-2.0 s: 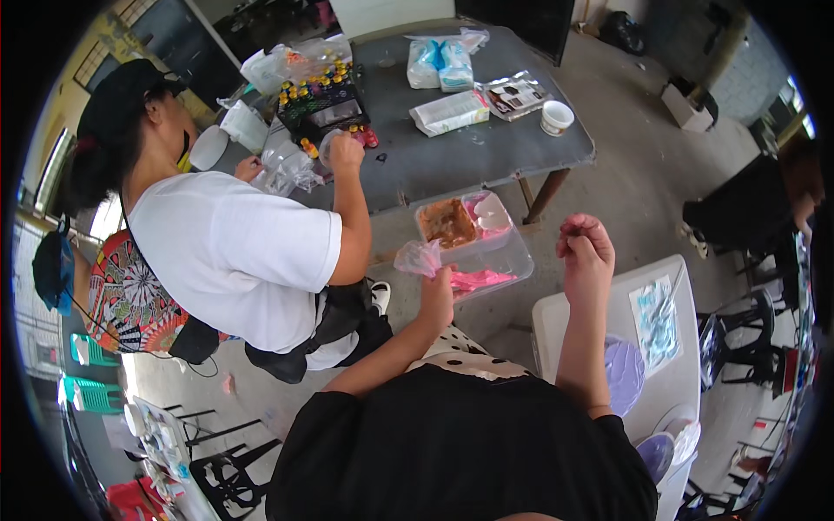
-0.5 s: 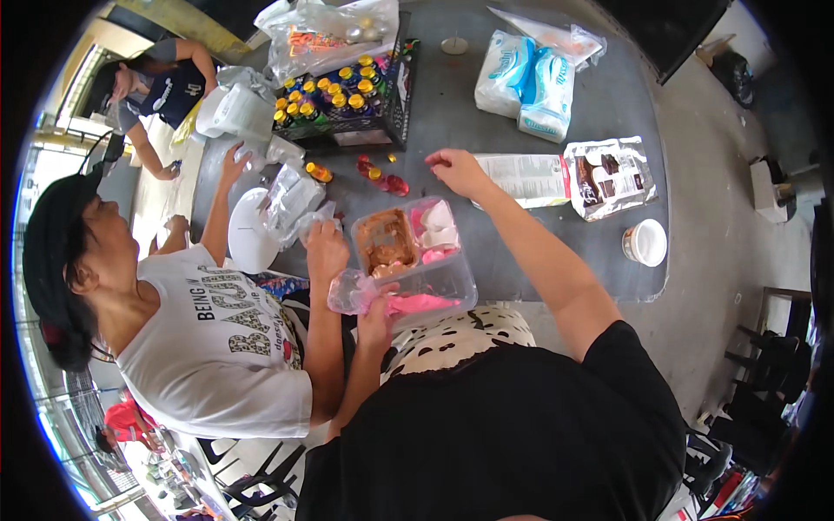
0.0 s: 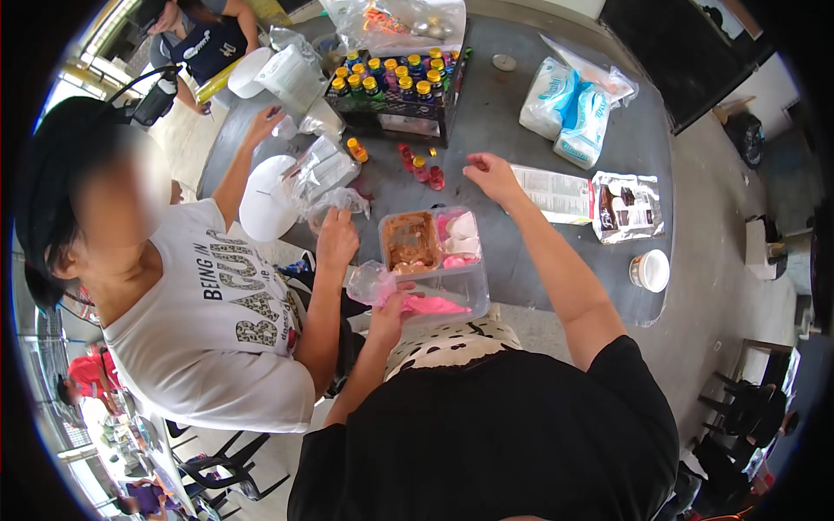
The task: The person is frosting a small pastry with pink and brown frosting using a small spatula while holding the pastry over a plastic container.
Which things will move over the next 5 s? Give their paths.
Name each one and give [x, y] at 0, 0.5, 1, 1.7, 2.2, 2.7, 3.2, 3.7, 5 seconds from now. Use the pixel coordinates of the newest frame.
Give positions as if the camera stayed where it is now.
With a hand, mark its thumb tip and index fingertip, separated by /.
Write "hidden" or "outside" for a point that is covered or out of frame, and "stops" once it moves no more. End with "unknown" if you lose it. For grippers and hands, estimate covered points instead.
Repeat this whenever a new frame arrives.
clear divided frosting container with piping bag: [434, 263] [408, 273] [401, 272] [397, 263] [396, 266] [386, 281] [390, 288] [396, 277] [394, 255]
small translucent pink coloring bottle: [421, 172] [421, 172] [422, 177] [424, 184] [425, 182] [429, 188] [417, 205] [431, 205] [416, 194]
yellow bottle cap: [418, 162] [418, 162] [426, 160] [430, 172] [482, 206] [489, 215] stops
left hand: [401, 293]/[408, 283] [386, 302]/[391, 293] [386, 299]/[390, 289] [384, 289]/[390, 280] [381, 292]/[388, 284] [372, 309]/[377, 300] [377, 311]/[382, 301] [381, 303]/[386, 293] [384, 329]/[372, 320]
right hand: [467, 170]/[468, 162] [422, 170]/[430, 145] [429, 171]/[434, 143] [427, 182]/[429, 170] [469, 213]/[476, 198] [419, 202]/[435, 181] [412, 213]/[412, 195] [422, 215]/[429, 195] [381, 67]/[389, 54]

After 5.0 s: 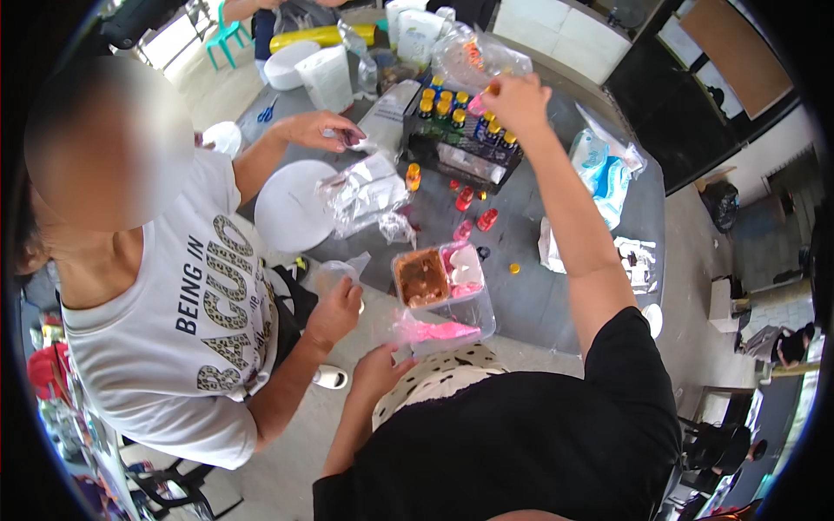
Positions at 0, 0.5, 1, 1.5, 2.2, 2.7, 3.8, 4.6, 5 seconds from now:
small bright pink coloring bottle: [482, 102] [448, 290] [474, 314] [463, 320] [461, 300] [448, 285] [489, 259] [486, 253] [508, 239]
yellow bottle cap: [494, 87] [446, 278] [484, 304] [478, 309] [480, 277] [517, 290] [502, 285] stops
left hand: [414, 362]/[396, 351] [459, 302]/[443, 278] [480, 324]/[469, 310] [469, 337]/[462, 319] [464, 320]/[458, 305] [465, 295]/[461, 285] [334, 287]/[321, 274] [397, 348]/[401, 330] [416, 335]/[416, 321]
right hand: [489, 98]/[495, 90] [456, 284]/[458, 271] [488, 307]/[493, 299] [489, 316]/[480, 306] [492, 285]/[487, 278] [520, 291]/[522, 283] [487, 270]/[489, 252] [487, 258]/[486, 240] [499, 247]/[503, 231]

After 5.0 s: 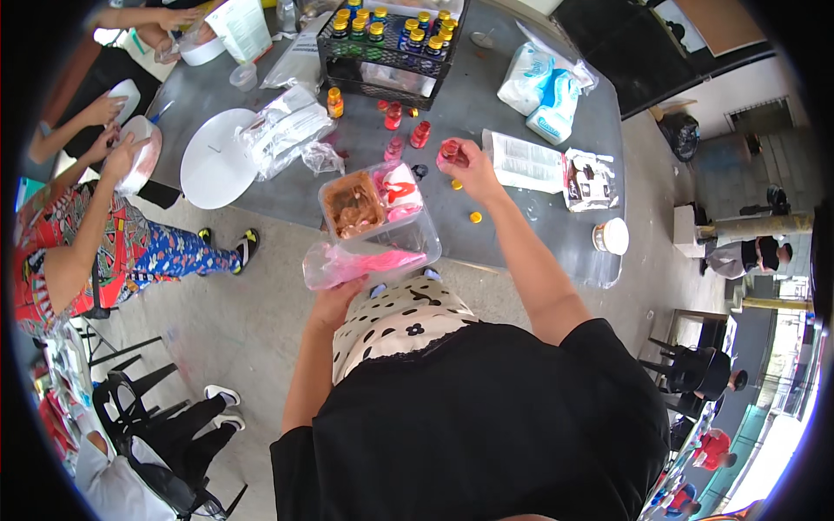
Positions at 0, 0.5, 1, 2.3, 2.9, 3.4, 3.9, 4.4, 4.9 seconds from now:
clear divided frosting container with piping bag: [380, 221] [364, 238] [343, 241] [257, 327] [173, 457] [110, 452] [56, 392] [39, 308] [37, 249]
yellow bottle cap: [456, 184] [456, 184] [457, 136] hidden hidden hidden hidden hidden hidden
left hand: [360, 281]/[357, 263] [339, 300]/[336, 276] [325, 310]/[318, 283] [296, 387]/[284, 353] [223, 469]/[212, 446] [154, 464]/[150, 450] [87, 412]/[86, 397] [58, 327]/[58, 318] [49, 265]/[50, 259]
right hand: [443, 164]/[445, 145] [460, 191]/[470, 173] [453, 136]/[452, 125] [378, 144]/[372, 134] [172, 362]/[166, 361] [105, 368]/[100, 367] [63, 320]/[58, 314] unknown

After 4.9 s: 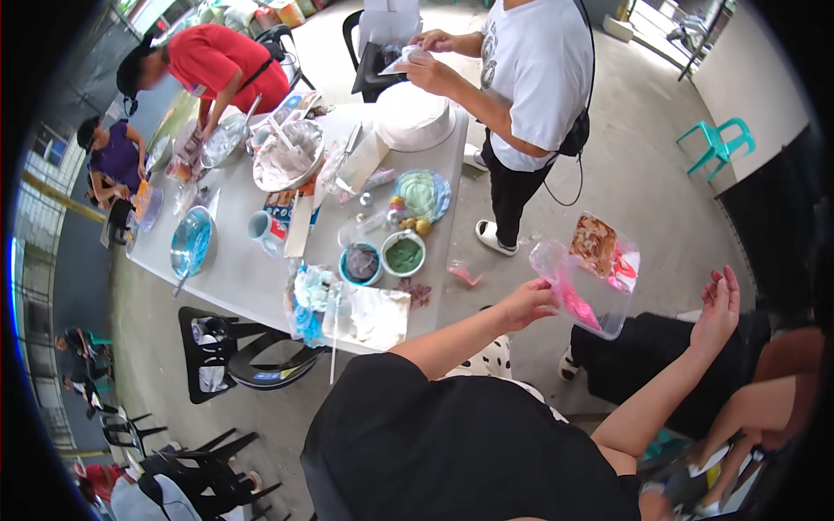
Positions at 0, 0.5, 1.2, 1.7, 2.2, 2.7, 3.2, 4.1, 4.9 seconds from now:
clear divided frosting container with piping bag: [598, 274] [615, 165] [584, 64] [545, 27] [511, 3] outside outside [380, 14] [371, 22]
left hand: [555, 296]/[562, 287] [590, 185]/[592, 179] [580, 72]/[576, 67] [543, 30]/[541, 28] [514, 9]/[511, 8] outside/[477, 0] [442, 5]/[429, 8] [405, 16]/[396, 19] [383, 25]/[381, 31]
right hand: [724, 281]/[726, 268] [711, 175]/[710, 170] [622, 72]/[612, 77] [572, 32]/[564, 36] [535, 3]/[529, 5] outside outside [388, 3]/[384, 10] [381, 9]/[376, 16]

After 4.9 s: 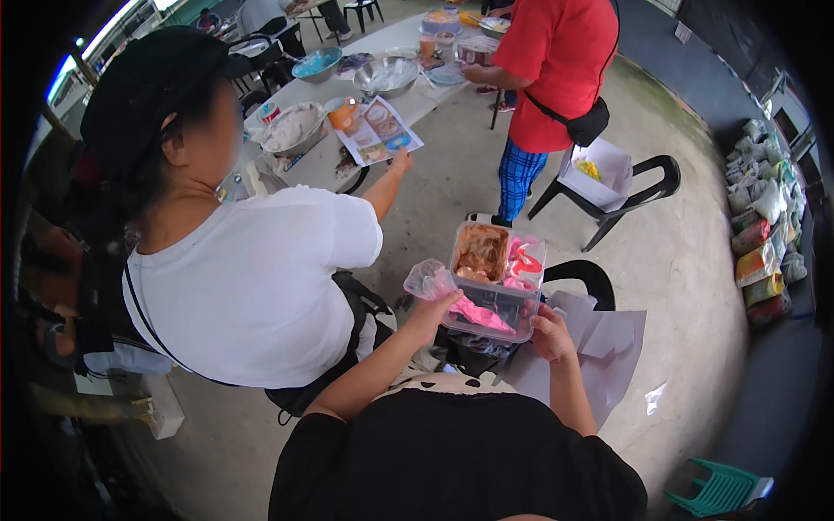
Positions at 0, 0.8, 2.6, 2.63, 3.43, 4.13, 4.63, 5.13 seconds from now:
clear divided frosting container with piping bag: [495, 281] [467, 268] [334, 206] [334, 206] [344, 202] stops
small white spatula: [322, 115] [322, 115] [322, 115] [322, 115] [311, 131] [312, 130] [340, 155] [335, 167]
left hand: [458, 293]/[459, 288] [435, 282]/[434, 272] [320, 230]/[324, 228] [320, 230]/[324, 227] [336, 226]/[337, 225] stops
right hand: [532, 319]/[527, 304] [503, 305]/[495, 289] [369, 127]/[368, 131] [364, 123]/[362, 126] [327, 129]/[322, 127] [334, 114]/[331, 113] [369, 143]/[367, 144] [361, 159]/[362, 161]

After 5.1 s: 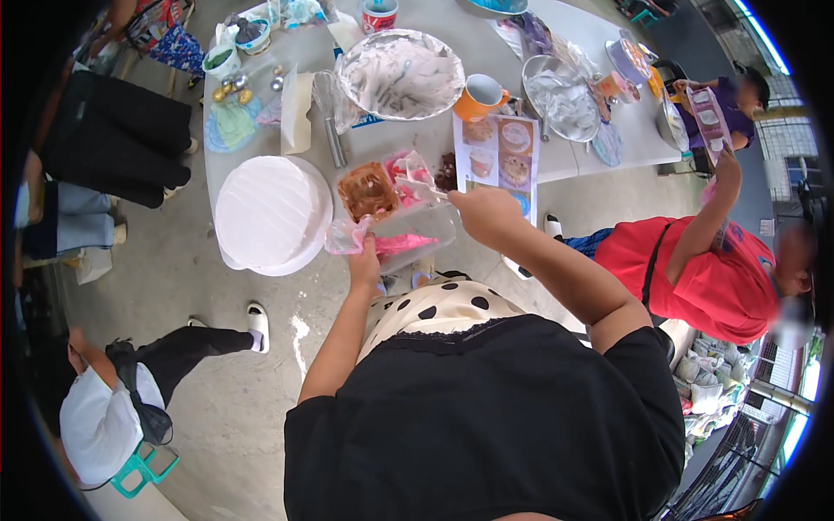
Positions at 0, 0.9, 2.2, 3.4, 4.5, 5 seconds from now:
right hand: [468, 208]/[465, 205] [466, 189]/[465, 193] [459, 186]/[458, 187] [452, 194]/[449, 194] [455, 189]/[452, 189] [462, 181]/[460, 182]

